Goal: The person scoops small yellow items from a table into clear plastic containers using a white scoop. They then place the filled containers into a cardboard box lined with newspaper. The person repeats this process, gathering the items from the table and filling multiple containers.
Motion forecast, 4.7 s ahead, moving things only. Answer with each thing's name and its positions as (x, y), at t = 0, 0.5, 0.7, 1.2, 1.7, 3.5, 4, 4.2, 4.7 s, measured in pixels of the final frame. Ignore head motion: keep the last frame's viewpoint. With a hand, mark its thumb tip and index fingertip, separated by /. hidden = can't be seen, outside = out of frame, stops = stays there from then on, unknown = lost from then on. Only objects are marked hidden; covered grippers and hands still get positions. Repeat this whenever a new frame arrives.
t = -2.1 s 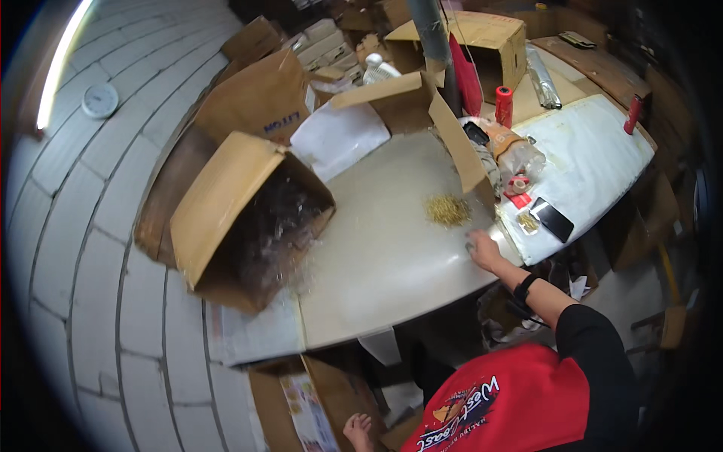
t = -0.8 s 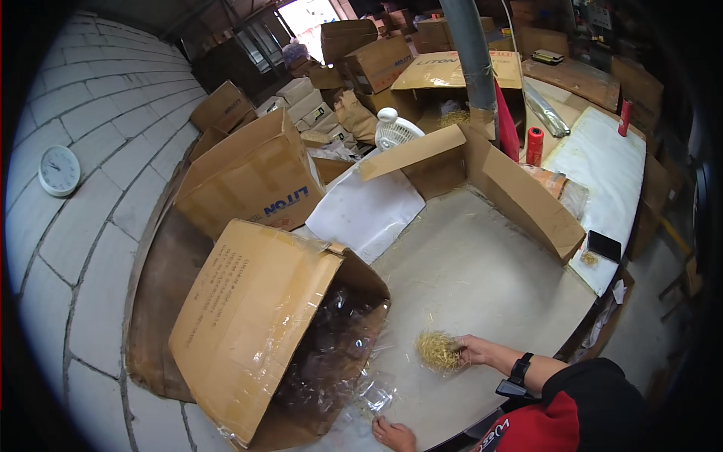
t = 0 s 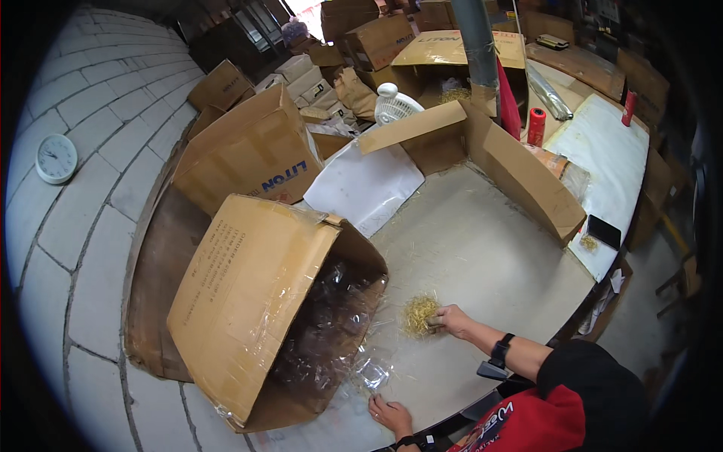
bunch of gold paper clips: (423, 315) (445, 286) (467, 274) (496, 257) (488, 236) (468, 310) (463, 308) (460, 300) (463, 299)
right hand: (427, 320)/(426, 321) (451, 293)/(449, 295) (472, 281)/(469, 283) (494, 263)/(490, 263) (491, 246)/(485, 245) (477, 309)/(472, 313) (470, 303)/(464, 308) (471, 303)/(468, 309) (475, 299)/(469, 301)

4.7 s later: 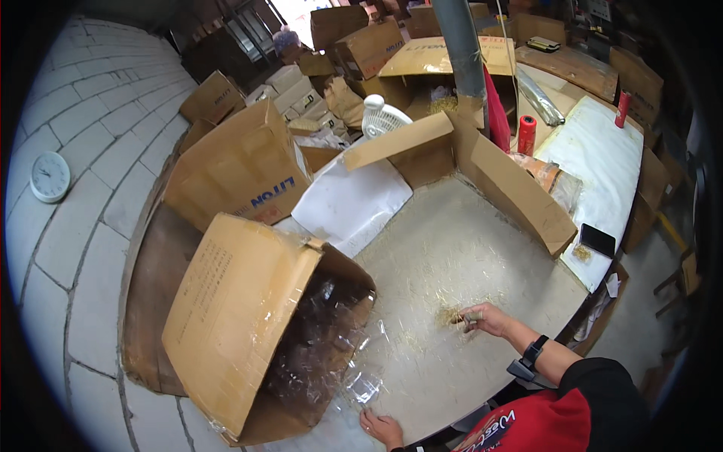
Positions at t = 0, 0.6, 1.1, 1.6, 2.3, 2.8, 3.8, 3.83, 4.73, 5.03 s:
bunch of gold paper clips: (451, 316) (439, 363) (466, 342) (469, 328) (509, 298) (527, 283) (410, 345) stops
left hand: (379, 416)/(368, 411) (428, 369)/(433, 363) (433, 367)/(435, 363) (389, 418)/(384, 414) (389, 417)/(383, 413) (386, 418)/(380, 413) (386, 423)/(380, 418) (385, 422)/(379, 417) (388, 431)/(367, 434) (370, 438)/(352, 446)
right hand: (464, 315)/(458, 317) (449, 370)/(449, 372) (467, 339)/(459, 337) (462, 325)/(457, 326) (513, 293)/(504, 293) (529, 273)/(523, 271) (433, 334)/(421, 320) (430, 335)/(418, 322) (423, 349)/(414, 342) (428, 362)/(421, 357)

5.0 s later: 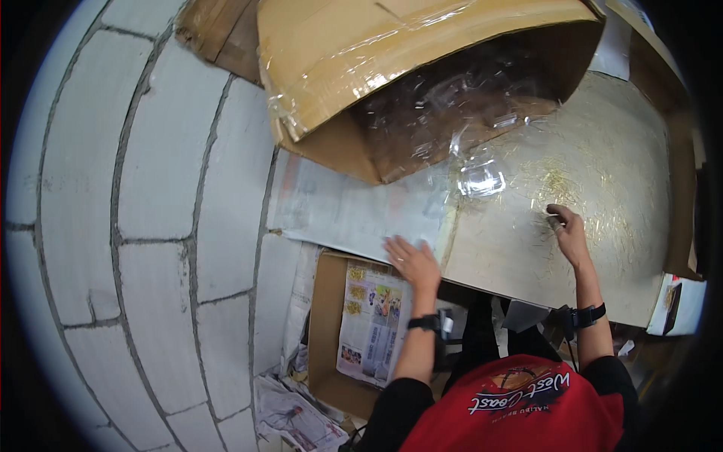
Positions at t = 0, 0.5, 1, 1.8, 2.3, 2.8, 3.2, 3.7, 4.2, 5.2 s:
clear plastic container: (480, 177) (489, 180) (463, 189) (496, 275) (504, 319) (491, 313) (498, 305) (516, 318) (506, 324) (504, 321)
left hand: (423, 245)/(397, 238) (467, 264)/(468, 246) (459, 262)/(465, 253) (490, 267)/(499, 250) (497, 316)/(513, 315) (482, 305)/(493, 309) (496, 295)/(504, 299) (517, 304)/(525, 309) (506, 308)/(516, 311) (501, 306)/(511, 310)
right hand: (553, 220)/(549, 207) (500, 205)/(510, 172) (465, 203)/(471, 189) (497, 291)/(495, 273) (503, 348)/(492, 339) (615, 300)/(628, 291) (575, 260)/(586, 241) (552, 254)/(561, 227) (584, 261)/(594, 241) (558, 245)/(561, 223)

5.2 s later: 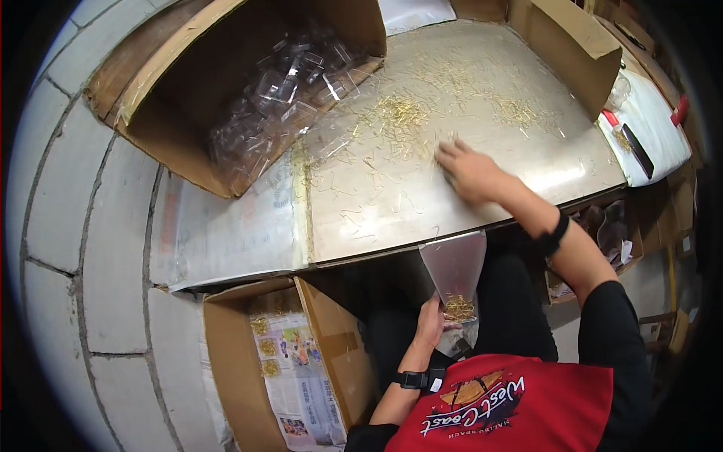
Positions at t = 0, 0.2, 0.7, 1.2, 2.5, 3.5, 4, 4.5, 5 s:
right hand: (450, 168)/(440, 148) (454, 174)/(444, 148) (463, 272)/(449, 250) (470, 315)/(453, 305) (463, 326)/(463, 297) (474, 307)/(469, 292) (464, 333)/(460, 300) (472, 321)/(469, 287) (470, 328)/(465, 299)

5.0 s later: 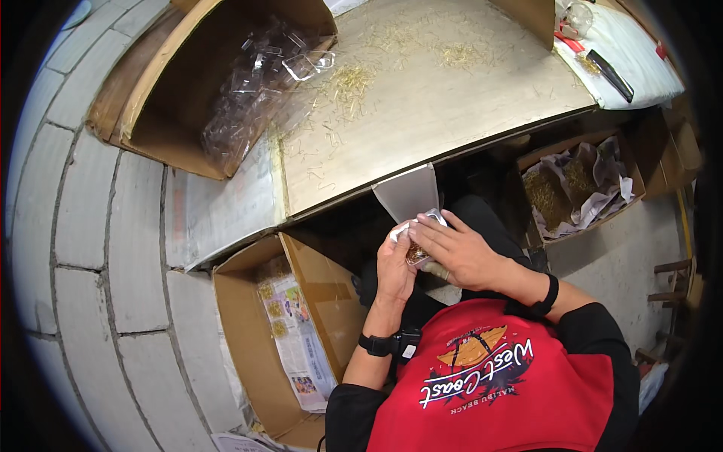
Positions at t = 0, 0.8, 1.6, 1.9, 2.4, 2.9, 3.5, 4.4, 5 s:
bunch of gold paper clips: (351, 80) (351, 80) (351, 80) (351, 80) (351, 80) (351, 80) (351, 80) (407, 80) (401, 122)
clear plastic container: (419, 241) (413, 234) (358, 236) (228, 305) (322, 282) (334, 284) hidden hidden hidden
clear plastic container: hidden hidden hidden hidden hidden hidden hidden (296, 84) (360, 216)
left hand: (404, 231)/(413, 222) (383, 225)/(403, 218) (323, 234)/(340, 221) (207, 316)/(217, 300) (310, 288)/(311, 285) (328, 288)/(329, 285) (319, 154)/(296, 145) (311, 91)/(292, 75) (323, 207)/(356, 202)
right hand: (431, 260)/(418, 231) (437, 242)/(426, 207) (455, 214)/(441, 190) (444, 214)/(424, 192) (436, 204)/(412, 191) (398, 200)/(381, 185) (367, 124)/(358, 105) (422, 121)/(412, 112) (399, 123)/(401, 97)

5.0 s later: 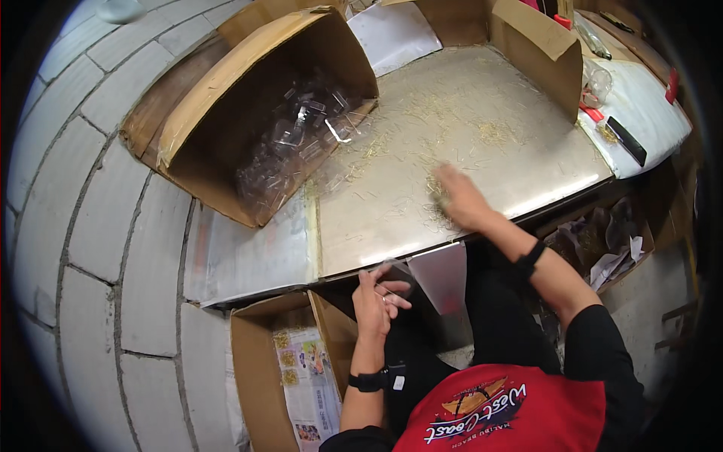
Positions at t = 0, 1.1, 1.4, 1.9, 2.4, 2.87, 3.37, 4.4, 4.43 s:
bunch of gold paper clips: (438, 194) (444, 296) (454, 314) (448, 340) (446, 333) (436, 333) (450, 329) (441, 333) (441, 333)
clear plastic container: (392, 282) (457, 320) (455, 322) (450, 340) (448, 330) (436, 329) (450, 328) (442, 330) (442, 330)
left hand: (359, 271)/(389, 268) (439, 301)/(456, 302) (440, 306)/(456, 305) (430, 322)/(447, 324) (429, 313)/(443, 311) (421, 308)/(439, 307) (431, 309)/(445, 307) stops
right hand: (437, 195)/(439, 170) (467, 276)/(457, 253) (489, 304)/(481, 292) (464, 321)/(453, 314) (456, 317)/(450, 307) (461, 331)/(444, 323) (468, 298)/(458, 288) (462, 327)/(452, 321) (462, 328)/(451, 321)

